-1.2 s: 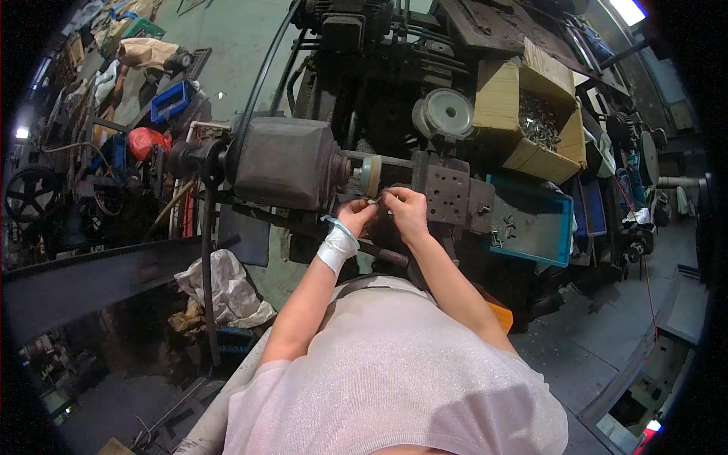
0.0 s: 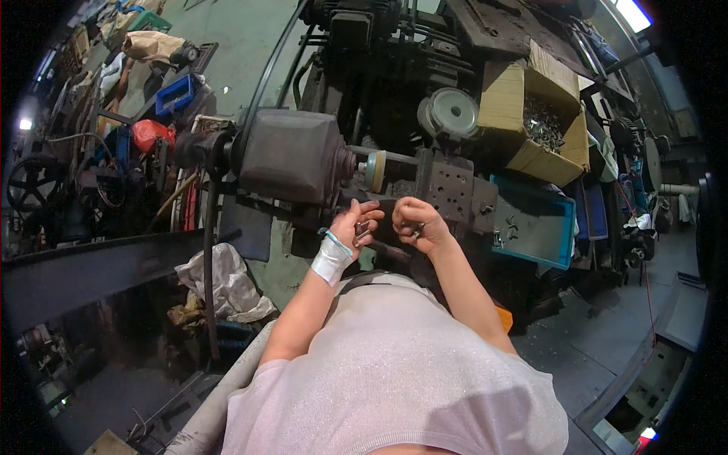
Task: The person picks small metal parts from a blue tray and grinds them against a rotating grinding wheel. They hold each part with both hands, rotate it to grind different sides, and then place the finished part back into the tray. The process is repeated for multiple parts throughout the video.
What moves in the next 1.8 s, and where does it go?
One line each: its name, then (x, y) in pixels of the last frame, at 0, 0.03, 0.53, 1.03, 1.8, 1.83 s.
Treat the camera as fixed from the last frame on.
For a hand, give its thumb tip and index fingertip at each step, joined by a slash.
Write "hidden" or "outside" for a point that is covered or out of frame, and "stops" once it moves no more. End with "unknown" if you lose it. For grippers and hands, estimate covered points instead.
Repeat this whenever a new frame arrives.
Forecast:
small metal part: (415, 232) (413, 235) (511, 173) hidden hidden hidden
small metal part: hidden hidden hidden (375, 232) (388, 224) (388, 223)
bunch of small metal parts: (362, 231) (362, 232) (359, 243) (372, 247) hidden hidden
left hand: (355, 199)/(375, 207) (354, 199)/(375, 208) (363, 221)/(368, 215) (367, 215)/(378, 206) (384, 224)/(384, 218) (386, 224)/(385, 218)
right hand: (404, 208)/(402, 210) (398, 213)/(398, 214) (519, 155)/(511, 151) (393, 235)/(393, 224) (397, 218)/(397, 217) (398, 217)/(397, 216)

